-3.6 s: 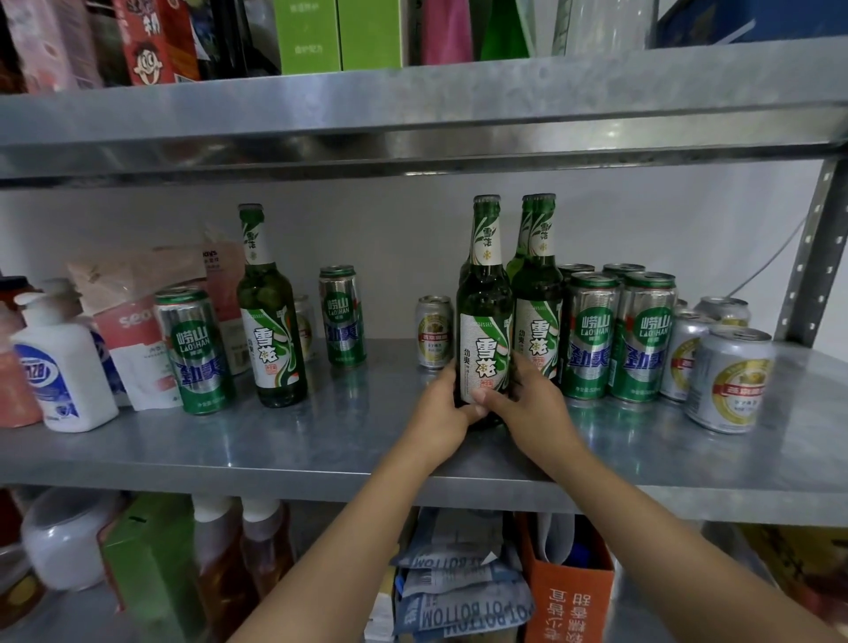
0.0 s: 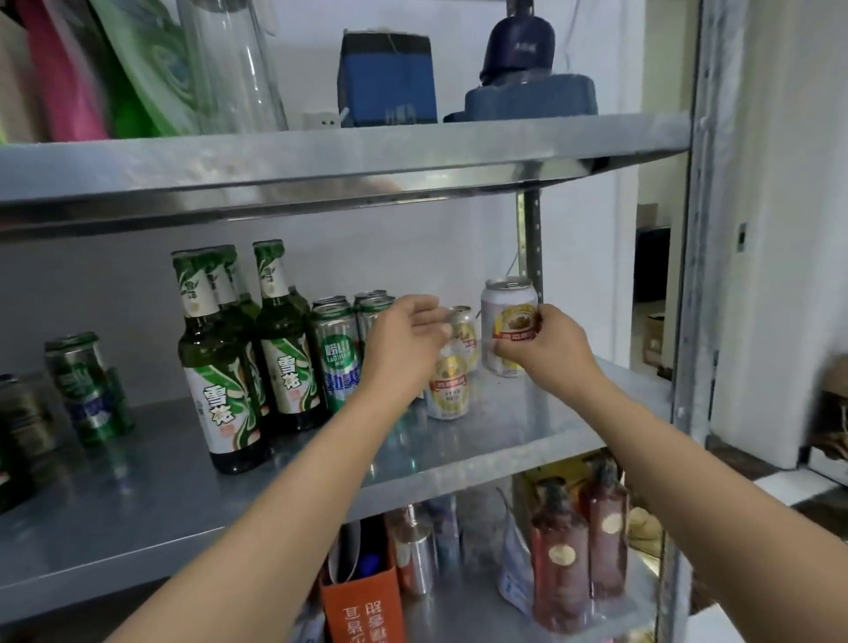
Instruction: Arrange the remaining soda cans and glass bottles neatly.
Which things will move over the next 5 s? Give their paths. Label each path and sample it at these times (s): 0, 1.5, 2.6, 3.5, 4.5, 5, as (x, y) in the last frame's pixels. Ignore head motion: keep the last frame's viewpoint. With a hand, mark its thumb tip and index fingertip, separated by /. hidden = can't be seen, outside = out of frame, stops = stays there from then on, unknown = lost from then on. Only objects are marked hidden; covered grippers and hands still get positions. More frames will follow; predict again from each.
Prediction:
short silver and gold can: (510, 326) (473, 345) stops
green glass beer bottle: (8, 457) (8, 457) (8, 457) (8, 457) outside (60, 407)
left hand: (447, 329)/(441, 303) (433, 353)/(454, 333) (325, 346)/(344, 314) outside/(3, 443) outside (82, 478)/(56, 441)
right hand: (487, 340)/(512, 321) (466, 358)/(479, 349) (325, 331)/(324, 309) outside outside outside/(66, 395)

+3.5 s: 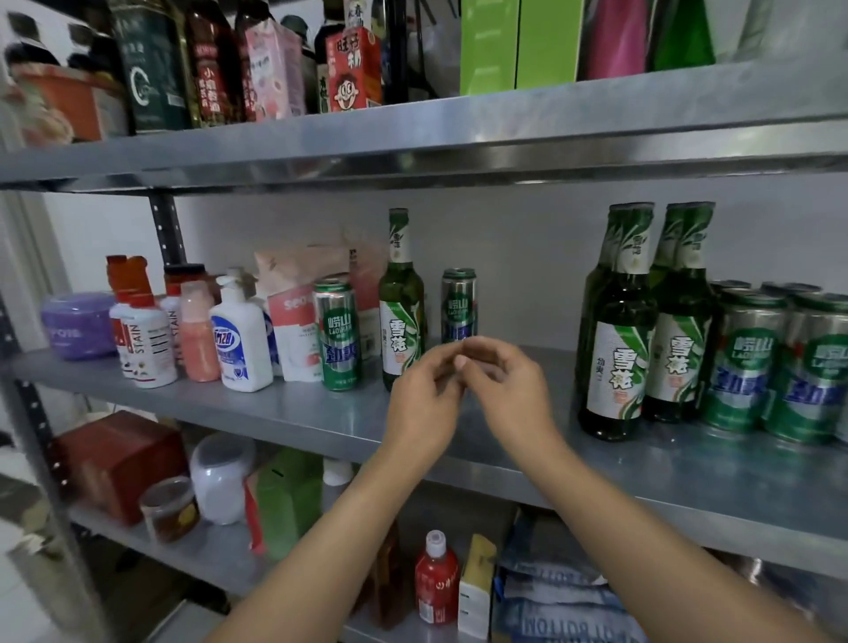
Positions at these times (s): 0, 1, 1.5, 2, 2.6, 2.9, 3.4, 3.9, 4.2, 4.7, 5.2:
green glass beer bottle: (401, 313) (407, 313) (519, 331) (732, 350) (695, 350) stops
left hand: (458, 376)/(470, 346) (414, 369)/(400, 345) (533, 398)/(518, 359) (676, 405)/(675, 375) (651, 401)/(596, 348) (645, 418)/(594, 373) (648, 420)/(597, 372) (649, 422)/(596, 368) (648, 421)/(600, 371) (532, 375)/(516, 350) (441, 329)/(446, 318)
right hand: (458, 362)/(462, 341) (385, 343)/(418, 319) (499, 371)/(540, 323) (701, 380)/(742, 334) (667, 374)/(703, 340) (667, 409)/(708, 359) (662, 410)/(699, 361) (660, 412)/(698, 362) (659, 412)/(698, 362) (545, 393)/(557, 362) (466, 333)/(484, 324)

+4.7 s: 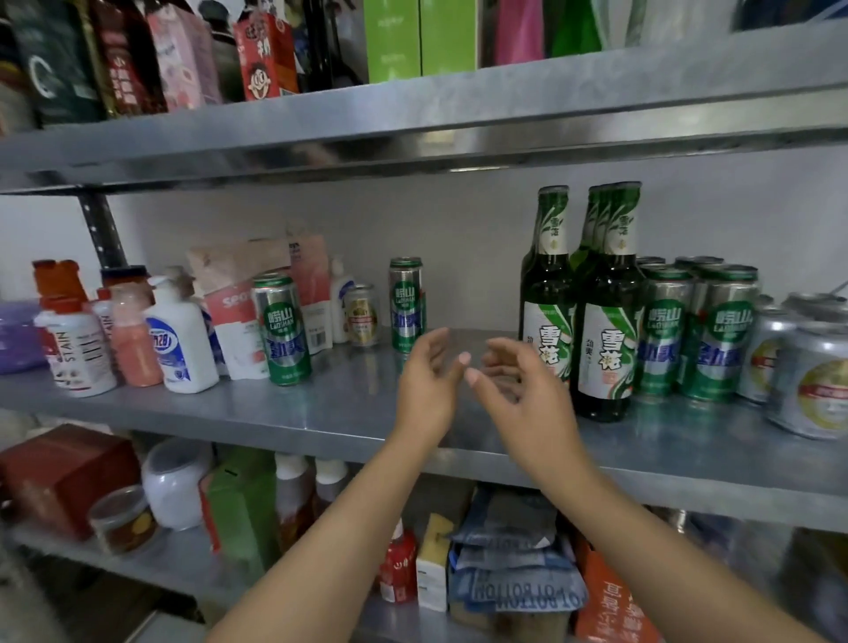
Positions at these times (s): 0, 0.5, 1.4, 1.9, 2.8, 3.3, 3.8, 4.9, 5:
tall green and silver can: (407, 305) (407, 305) (400, 308) (515, 347) (710, 349) (677, 351) stops
left hand: (466, 356)/(451, 333) (383, 318)/(388, 307) (415, 310)/(403, 299) (556, 356)/(520, 335) (705, 383)/(672, 350) (657, 405)/(655, 375) (661, 410)/(648, 375) (646, 419)/(647, 372) (644, 418)/(646, 371)
right hand: (469, 372)/(482, 342) (408, 320)/(426, 310) (405, 322)/(410, 301) (511, 386)/(523, 329) (681, 375)/(717, 334) (648, 376)/(692, 342) (650, 386)/(687, 349) stops

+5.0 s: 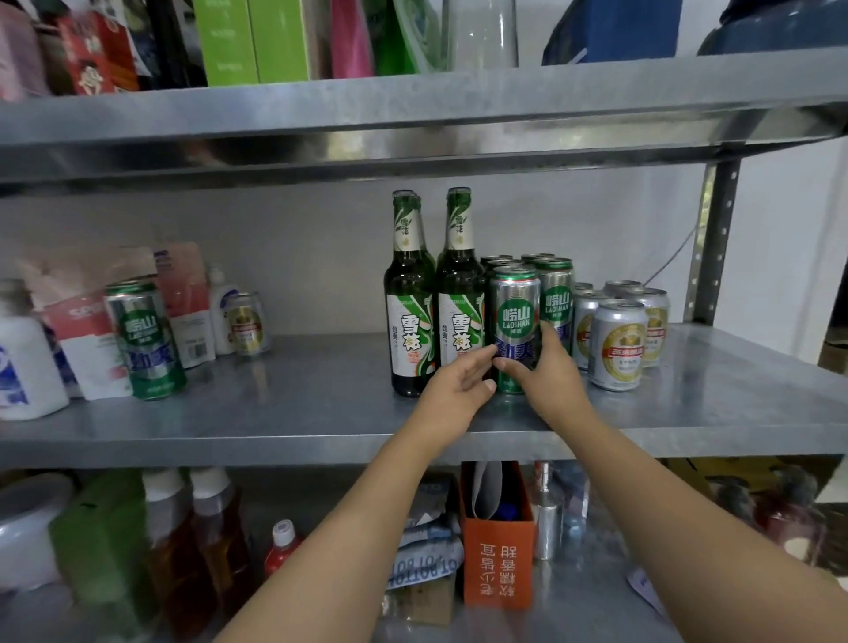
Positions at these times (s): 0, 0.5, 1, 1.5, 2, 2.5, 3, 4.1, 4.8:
tall green and silver can: (146, 339) (146, 339) (140, 333) (143, 333) (246, 315) (519, 312) (576, 332) (573, 339) (565, 331)
left hand: (488, 387)/(491, 348) (317, 379)/(321, 349) (163, 359)/(131, 340) (147, 357)/(138, 339) (240, 341)/(237, 321) (512, 338)/(500, 309) (552, 376)/(541, 341) (544, 394)/(533, 354) (550, 400)/(534, 354)
right hand: (495, 360)/(527, 327) (310, 374)/(325, 343) (158, 353)/(192, 337) (118, 351)/(159, 327) (207, 331)/(245, 301) (495, 334)/(524, 294) (555, 347)/(579, 323) (562, 370)/(593, 357) (558, 359)/(579, 365)

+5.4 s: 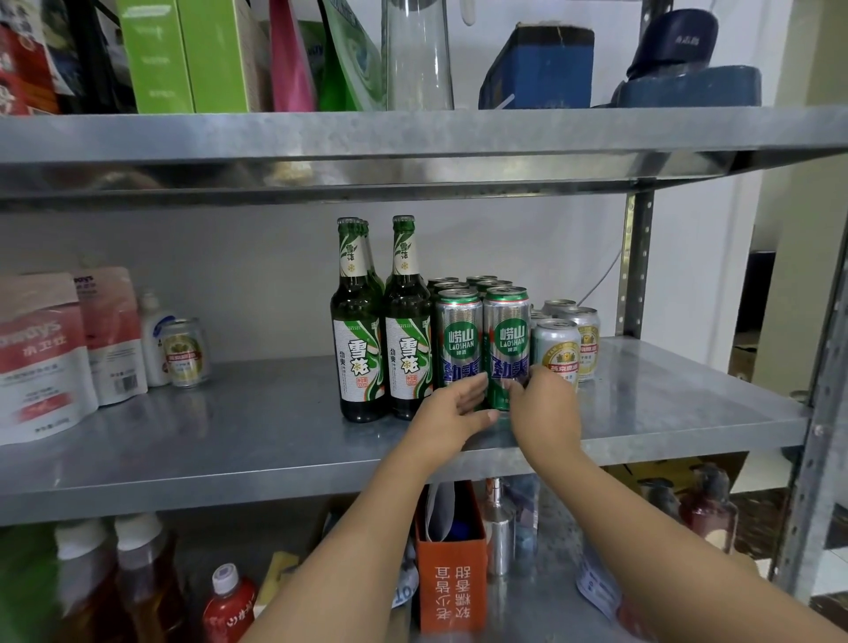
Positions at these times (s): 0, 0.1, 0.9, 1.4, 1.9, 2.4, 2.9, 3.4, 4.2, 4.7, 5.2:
short silver and gold can: (184, 353) (184, 353) (184, 353) (181, 346) (182, 349) (235, 356) (476, 369) (634, 347) (615, 357) (603, 356) (602, 358)
left hand: (499, 418)/(482, 373) (496, 411)/(484, 370) (192, 404)/(197, 378) (187, 363)/(179, 355) (185, 376)/(177, 368) (241, 388)/(227, 357) (494, 396)/(466, 349) (613, 379)/(583, 343) (586, 382)/(575, 364) (585, 384)/(574, 364) (474, 357)/(477, 337)
right hand: (512, 378)/(520, 389) (514, 378)/(518, 382) (186, 389)/(186, 377) (168, 337)/(201, 329) (164, 354)/(194, 339) (205, 365)/(236, 332) (453, 373)/(469, 337) (614, 354)/(630, 338) (601, 374)/(616, 348) (590, 380)/(607, 350) (616, 349)/(633, 330)

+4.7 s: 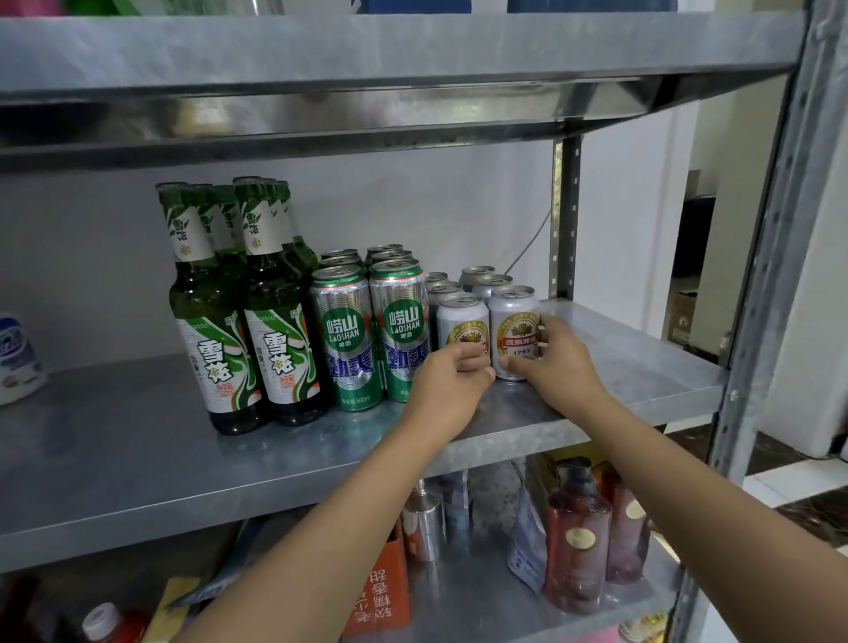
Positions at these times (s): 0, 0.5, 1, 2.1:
left hand: (491, 368)/(482, 344) (336, 357)/(336, 332) (247, 410)/(231, 376) (253, 409)/(233, 376)
right hand: (501, 361)/(521, 324) (520, 328)/(542, 303) (253, 407)/(249, 409) (291, 392)/(286, 396)

